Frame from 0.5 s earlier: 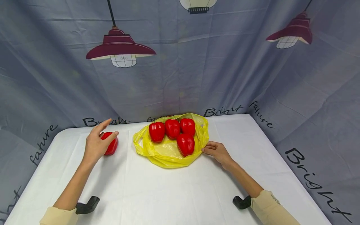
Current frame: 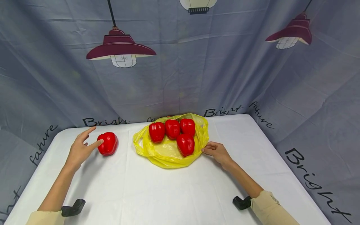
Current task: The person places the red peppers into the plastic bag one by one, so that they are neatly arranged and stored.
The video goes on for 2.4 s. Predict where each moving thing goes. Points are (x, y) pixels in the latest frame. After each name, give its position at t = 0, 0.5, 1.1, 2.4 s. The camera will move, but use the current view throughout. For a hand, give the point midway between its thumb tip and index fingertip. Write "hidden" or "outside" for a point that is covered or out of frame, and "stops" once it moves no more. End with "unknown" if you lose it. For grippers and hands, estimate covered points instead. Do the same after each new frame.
red bell pepper: (107, 144) (107, 144) (108, 143) (161, 142)
left hand: (102, 133) (105, 135) (107, 138) (162, 138)

